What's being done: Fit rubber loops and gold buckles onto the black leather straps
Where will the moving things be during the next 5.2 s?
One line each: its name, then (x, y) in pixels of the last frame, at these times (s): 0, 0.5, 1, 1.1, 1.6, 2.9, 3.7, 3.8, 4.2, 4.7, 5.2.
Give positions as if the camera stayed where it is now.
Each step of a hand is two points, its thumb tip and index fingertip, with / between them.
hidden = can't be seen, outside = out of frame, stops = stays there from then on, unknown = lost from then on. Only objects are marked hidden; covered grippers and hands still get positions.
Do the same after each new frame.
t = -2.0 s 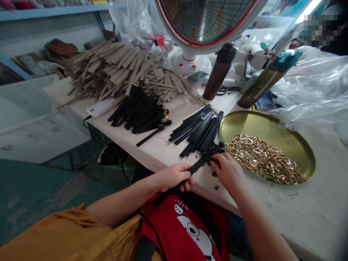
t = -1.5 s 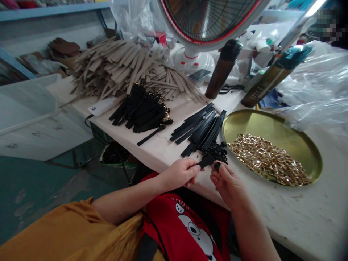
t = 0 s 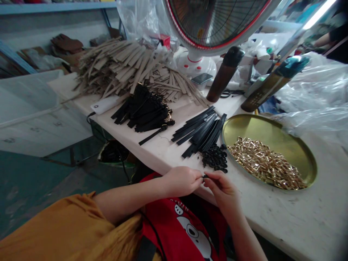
black leather strap: (203, 178) (205, 181) (205, 178) (203, 179) (201, 164) (194, 163) (195, 176) (192, 174) (194, 176) (199, 177) (199, 176)
gold buckle: hidden hidden hidden hidden hidden (204, 170) (204, 172) (197, 172) (198, 172) (195, 174) (192, 176)
left hand: (203, 180)/(199, 185) (207, 184)/(201, 188) (201, 182)/(199, 189) (200, 182)/(204, 182) (201, 168)/(201, 171) (206, 168)/(205, 166) (196, 179)/(196, 182) (196, 177)/(196, 179) (197, 179)/(195, 182) (197, 178)/(192, 182) (197, 180)/(192, 184)
right hand: (205, 180)/(205, 175) (207, 184)/(208, 181) (206, 181)/(207, 183) (207, 180)/(207, 182) (245, 167)/(246, 165) (205, 174)/(205, 170) (204, 173)/(202, 170) (200, 174)/(200, 170) (201, 172)/(202, 173) (201, 178)/(200, 182) (197, 182)/(197, 176)

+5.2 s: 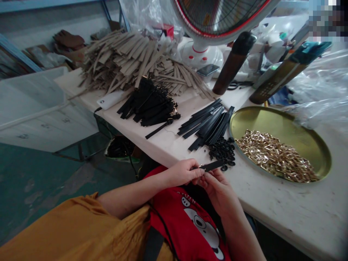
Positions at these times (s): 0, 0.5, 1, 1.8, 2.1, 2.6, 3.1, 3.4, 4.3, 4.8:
black leather strap: (207, 167) (205, 168) (204, 167) (209, 170) (206, 157) (202, 160) (201, 160) (204, 146) (207, 160) (206, 167)
gold buckle: (200, 167) (199, 168) (200, 168) (204, 167) hidden hidden hidden hidden (208, 160) (204, 164)
black rubber loop: hidden hidden hidden hidden hidden hidden hidden (228, 143) (217, 157) (210, 169)
left hand: (206, 171)/(200, 175) (205, 171)/(199, 176) (203, 171)/(199, 176) (212, 174)/(205, 170) (208, 161)/(206, 163) (207, 161)/(203, 165) (203, 162)/(200, 165) (209, 149)/(207, 151) (208, 163)/(212, 157) (206, 168)/(202, 163)
right hand: (205, 173)/(205, 167) (204, 174)/(205, 165) (204, 173)/(204, 168) (209, 173)/(206, 173) (244, 164)/(241, 162) (234, 138)/(232, 138) (235, 139)/(230, 139) (230, 142)/(230, 139) (216, 158)/(215, 157) (213, 165)/(207, 162)

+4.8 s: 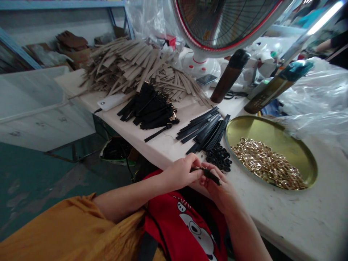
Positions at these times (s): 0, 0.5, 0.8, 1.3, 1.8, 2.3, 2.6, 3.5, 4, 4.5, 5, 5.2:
black leather strap: (203, 172) (195, 173) (196, 175) (196, 178) (197, 185) (196, 179) (200, 184) (198, 185) (198, 180) (202, 185) (203, 187) (201, 184)
gold buckle: (202, 168) (213, 172) (216, 174) (213, 183) (210, 189) (215, 187) (216, 192) (219, 191) (217, 186) (223, 189) (222, 192) (215, 192)
black rubber loop: (207, 173) (205, 174) (203, 176) (206, 180) (206, 186) (211, 183) (211, 188) (214, 186) (214, 182) (219, 186) (218, 189) hidden
left hand: (203, 172)/(199, 168) (203, 179)/(200, 174) (203, 181)/(203, 174) (197, 183)/(198, 179) (195, 187)/(201, 187) (199, 184)/(199, 180) (200, 185)/(193, 193) (197, 189)/(196, 196) (203, 189)/(199, 193) (206, 194)/(199, 199) (205, 190)/(198, 194) (203, 189)/(197, 192)
right hand: (210, 170)/(204, 167) (209, 170)/(208, 174) (207, 172)/(206, 171) (201, 178)/(201, 178) (201, 186)/(200, 186) (205, 179)/(205, 181) (204, 186)/(204, 188) (205, 186)/(201, 180) (208, 179)/(204, 175) (210, 185)/(207, 184) (210, 187)/(207, 187) (205, 185)/(200, 179)

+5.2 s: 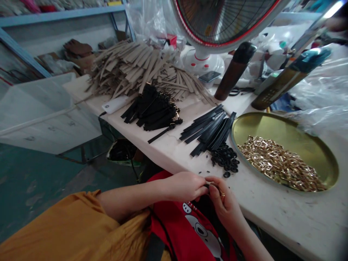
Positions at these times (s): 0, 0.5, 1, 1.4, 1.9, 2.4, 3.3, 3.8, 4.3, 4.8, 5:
black leather strap: (207, 186) (159, 131) (164, 132) stops
black leather strap: hidden hidden (213, 136) (229, 175) (223, 178) (207, 169) (200, 169) (199, 166) (200, 163) stops
left hand: (209, 192)/(203, 195) (172, 128)/(172, 119) (213, 143)/(211, 143) (208, 181)/(204, 178) (199, 179)/(196, 177) (207, 151)/(206, 156) (207, 165)/(204, 167) (202, 165)/(199, 167) (203, 163)/(200, 165) (203, 165)/(201, 167) (203, 165)/(202, 168)
right hand: (211, 187)/(205, 181) (223, 175)/(221, 169) (234, 179)/(231, 174) (254, 172)/(243, 170) (243, 177)/(247, 187) (212, 194)/(213, 197) (239, 157)/(239, 153) (238, 155)/(236, 153) (241, 155)/(241, 156) (235, 147)/(235, 149) (237, 148)/(237, 149)

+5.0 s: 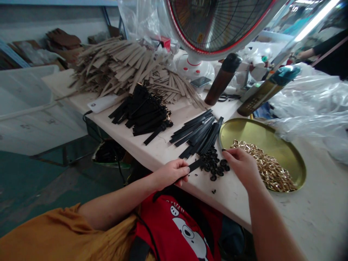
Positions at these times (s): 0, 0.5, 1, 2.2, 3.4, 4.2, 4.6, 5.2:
black leather strap: (189, 168) (195, 172) (196, 179) (197, 169) (194, 176) (196, 180) (196, 180) (201, 179)
black rubber loop: (223, 152) (207, 170) (201, 179) hidden hidden hidden hidden hidden
gold buckle: hidden hidden hidden (235, 163) (202, 172) (195, 178) (195, 183) (197, 182)
left hand: (191, 170)/(189, 173) (195, 172)/(192, 176) (196, 182)/(197, 187) (195, 170)/(193, 176) (192, 177)/(192, 183) (195, 184)/(195, 184) (197, 185)/(192, 185) (199, 182)/(196, 186)
right hand: (222, 153)/(223, 153) (209, 171)/(206, 163) (203, 181)/(198, 172) (238, 161)/(241, 162) (205, 173)/(204, 167) (197, 180)/(198, 181) (200, 178)/(202, 182) (200, 180)/(200, 182)

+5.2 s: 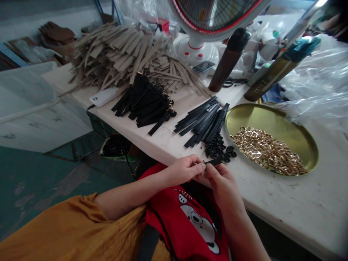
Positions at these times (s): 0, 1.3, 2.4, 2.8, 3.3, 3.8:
black leather strap: (208, 164) (209, 169) (200, 152) (201, 160) (205, 162) (206, 163)
gold buckle: (204, 167) (206, 172) (195, 152) (196, 160) (201, 161) (204, 161)
black rubber loop: hidden hidden hidden hidden (234, 153) (215, 162)
left hand: (207, 167)/(203, 171) (208, 172)/(204, 175) (204, 156)/(199, 160) (204, 163)/(199, 168) (209, 163)/(206, 170) (208, 164)/(204, 170)
right hand: (207, 165)/(207, 168) (209, 170)/(210, 173) (252, 157)/(251, 155) (247, 153)/(247, 153) (232, 156)/(233, 156) (218, 162)/(218, 158)

